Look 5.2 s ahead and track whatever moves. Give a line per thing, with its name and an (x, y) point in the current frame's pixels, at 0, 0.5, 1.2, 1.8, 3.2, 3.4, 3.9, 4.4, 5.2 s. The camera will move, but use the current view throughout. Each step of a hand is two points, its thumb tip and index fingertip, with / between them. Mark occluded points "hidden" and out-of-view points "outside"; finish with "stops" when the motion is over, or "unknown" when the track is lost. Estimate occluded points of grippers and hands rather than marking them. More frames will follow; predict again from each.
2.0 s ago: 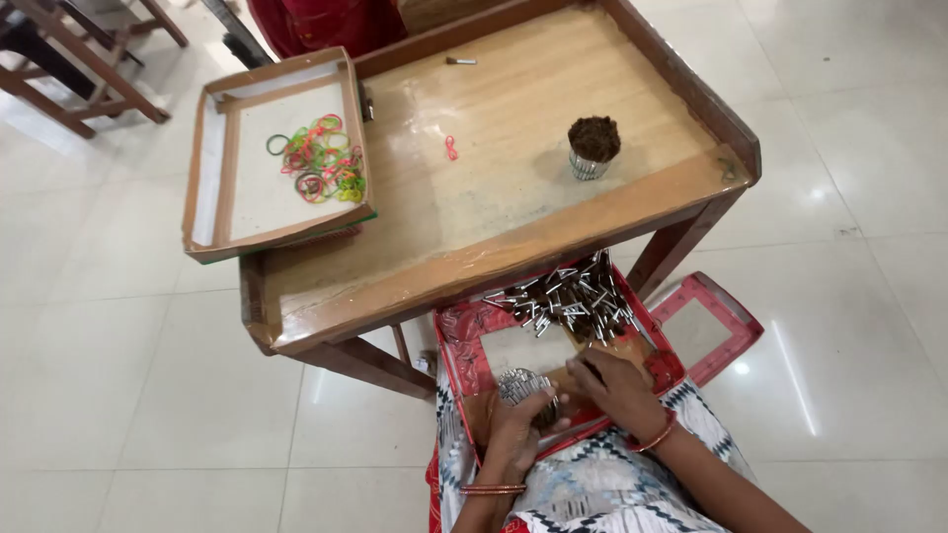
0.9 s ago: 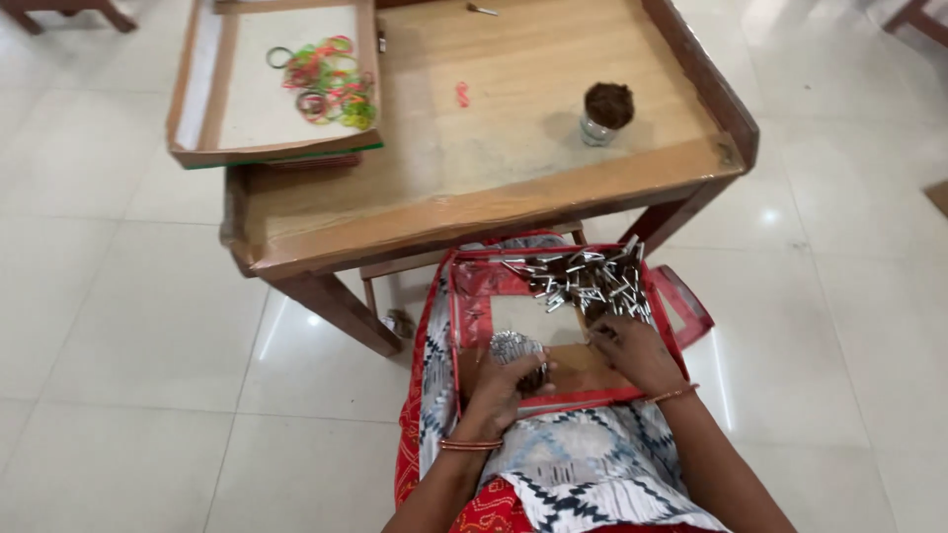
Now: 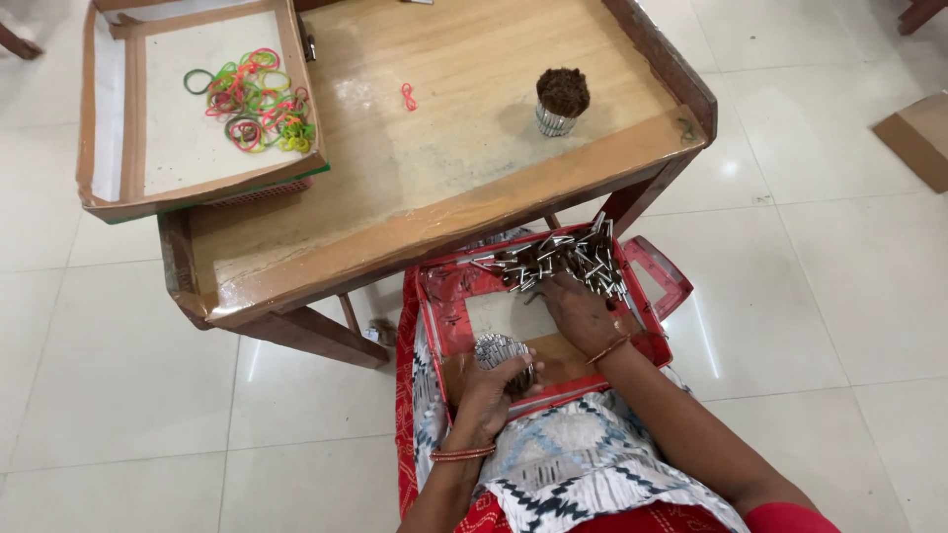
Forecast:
large bundle of brush heads: (504, 361) (501, 352) (479, 341) (480, 340) (487, 344) (483, 345) (484, 343) (478, 348) (486, 345)
left hand: (525, 357)/(520, 343) (523, 347)/(522, 335) (503, 334)/(494, 322) (506, 335)/(503, 333) (516, 342)/(502, 327) (508, 338)/(503, 334) (513, 339)/(501, 326) (502, 339)/(491, 329) (511, 339)/(504, 327)
right hand: (546, 300)/(539, 288) (545, 312)/(552, 303) (520, 340)/(511, 332) (529, 296)/(532, 288) (521, 342)/(522, 332) (534, 314)/(532, 307) (521, 341)/(521, 336) (520, 326)/(526, 322) (543, 331)/(546, 330)

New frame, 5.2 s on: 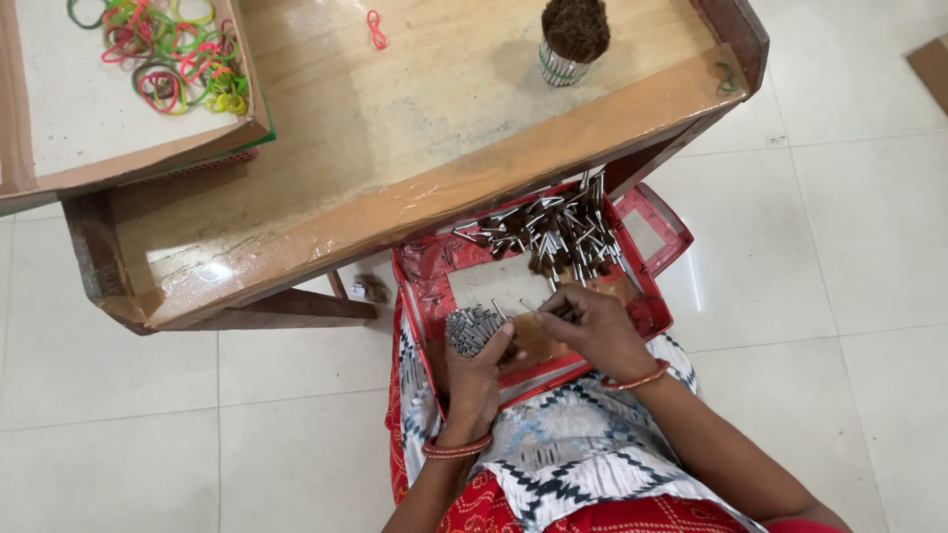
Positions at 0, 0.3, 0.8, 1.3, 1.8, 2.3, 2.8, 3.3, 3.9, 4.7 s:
large bundle of brush heads: (478, 333) (477, 333) (493, 360) (490, 362) (482, 336) (478, 333) (484, 336) (480, 336) (471, 333) (480, 331)
left hand: (507, 327)/(499, 312) (507, 332)/(495, 312) (530, 368)/(521, 334) (526, 369)/(516, 332) (511, 333)/(505, 323) (508, 327)/(505, 320) (512, 329)/(508, 316) (504, 330)/(507, 325) (492, 324)/(493, 319) (511, 329)/(497, 311)
right hand: (543, 318)/(546, 316) (520, 346)/(516, 330) (522, 395)/(475, 338) (512, 392)/(474, 343) (557, 313)/(561, 306) (555, 288)/(549, 279) (545, 333)/(540, 313) (540, 270)/(534, 261) (556, 322)/(540, 313) (518, 338)/(522, 336)

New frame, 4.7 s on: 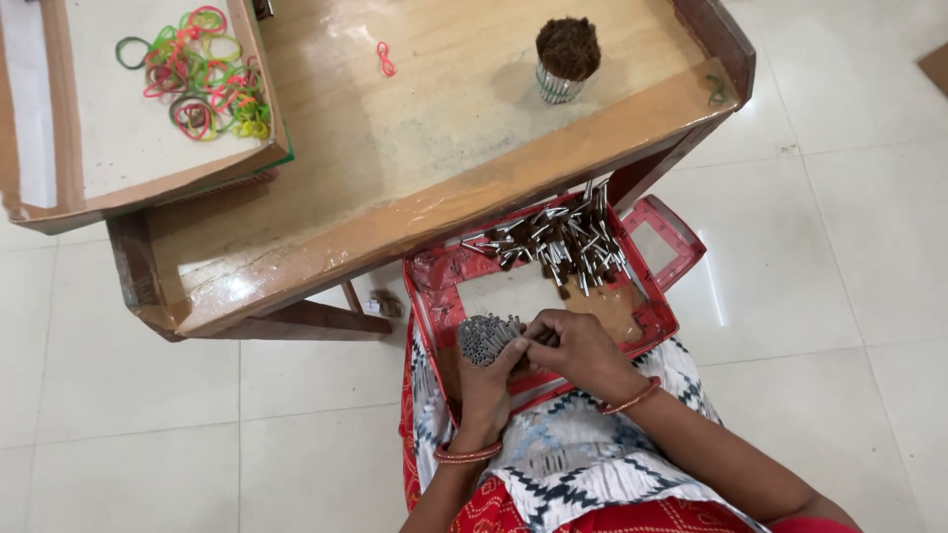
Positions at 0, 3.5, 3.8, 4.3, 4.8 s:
large bundle of brush heads: (489, 341) (467, 308) (474, 310) (478, 332) (500, 330)
thin rubber band: hidden (379, 198) (515, 297) (529, 316) (529, 315)
left hand: (519, 338)/(505, 321) (489, 302)/(484, 284) (495, 306)/(488, 285) (500, 336)/(492, 308) (531, 331)/(500, 314)
right hand: (525, 346)/(530, 345) (387, 182)/(396, 190) (526, 278)/(529, 290) (543, 311)/(543, 327) (527, 353)/(520, 282)

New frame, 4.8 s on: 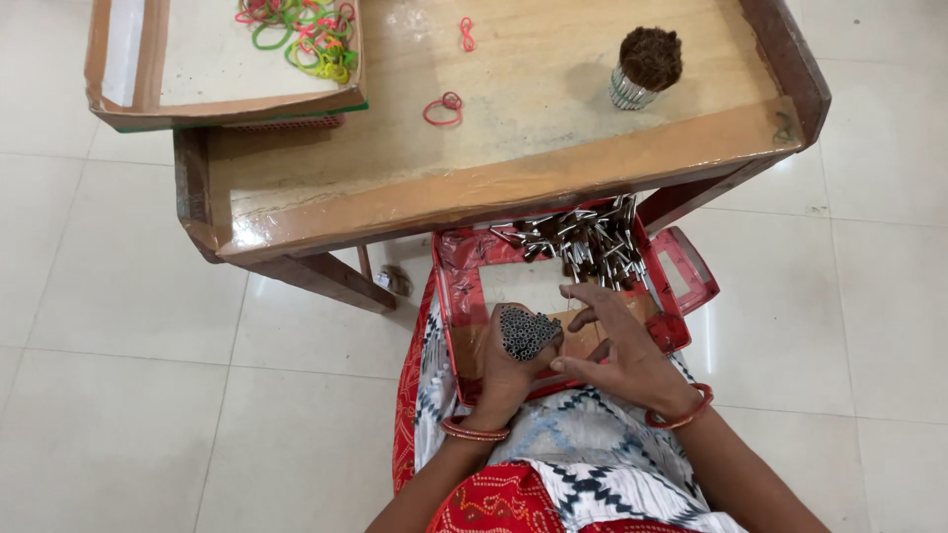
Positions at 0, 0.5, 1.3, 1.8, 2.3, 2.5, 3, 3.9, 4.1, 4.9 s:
large bundle of brush heads: (527, 333) (543, 345) (537, 354) (529, 360) (525, 355) (524, 355) (522, 353) (514, 362) (517, 358) (534, 340)
left hand: (558, 339)/(530, 318) (551, 348)/(541, 322) (550, 349)/(525, 307) (556, 356)/(548, 321) (554, 359)/(538, 320) (550, 362)/(545, 335) (545, 354)/(548, 334) (546, 377)/(545, 343) (541, 375)/(537, 341) (570, 356)/(523, 300)
right hand: (560, 360)/(563, 289) (518, 381)/(528, 310) (529, 373)/(516, 314) (534, 370)/(510, 324) (534, 377)/(516, 331) (532, 379)/(513, 334) (557, 395)/(533, 311) (541, 405)/(515, 355) (540, 411)/(509, 361) (558, 296)/(528, 307)

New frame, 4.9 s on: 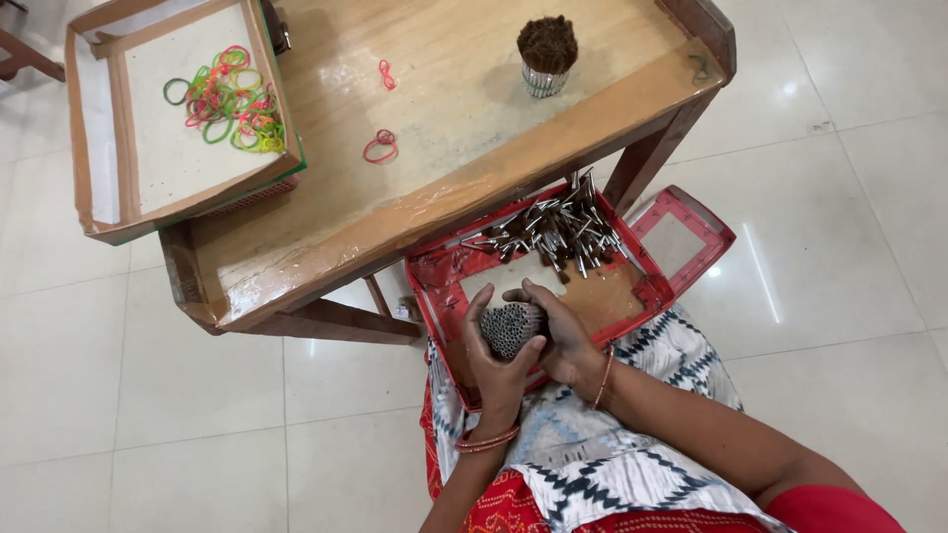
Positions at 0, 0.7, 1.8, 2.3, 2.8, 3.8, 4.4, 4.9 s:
large bundle of brush heads: (512, 329) (518, 328) (465, 95) (461, 90) (470, 82) stops
single brush head: hidden hidden hidden hidden hidden (493, 67) (589, 56) (567, 85)
left hand: (540, 334)/(489, 294) (535, 326)/(501, 282) (489, 294)/(485, 285) (490, 288)/(490, 284) (493, 290)/(493, 284) (492, 298)/(497, 293) (518, 305)/(523, 305) (576, 346)/(575, 336)
right hand: (530, 283)/(506, 300) (514, 293)/(506, 306) (421, 87)/(440, 81) (416, 93)/(430, 86) (428, 71)/(448, 71) (473, 72)/(482, 63) (584, 52)/(593, 50) (587, 252)/(588, 247)

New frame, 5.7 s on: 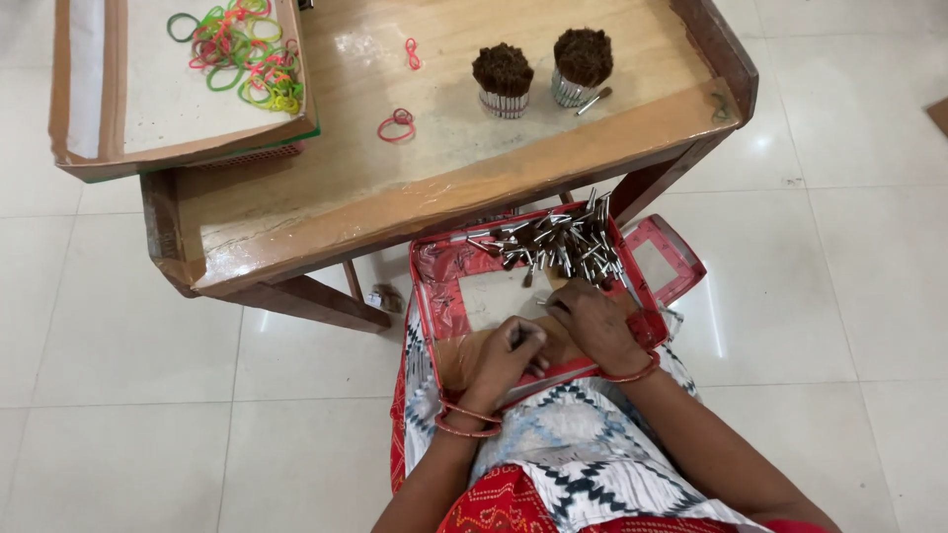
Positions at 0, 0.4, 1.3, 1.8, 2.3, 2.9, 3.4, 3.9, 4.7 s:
small bunch of brush heads: (545, 303) (546, 295) (462, 299) (479, 304) (484, 326) (491, 318) stops
left hand: (540, 337)/(539, 338) (500, 318)/(512, 313) (465, 295)/(483, 290) (486, 302)/(498, 291) (500, 313)/(505, 301) (502, 313)/(512, 303) (502, 313)/(508, 305) (500, 311)/(507, 300) (497, 307)/(506, 302)
right hand: (550, 313)/(552, 308) (551, 304)/(557, 302) (517, 272)/(527, 271) (511, 308)/(514, 298) (483, 321)/(466, 288) (519, 293)/(524, 288) (501, 260)/(499, 245) (529, 289)/(537, 284) (513, 309)/(516, 307)

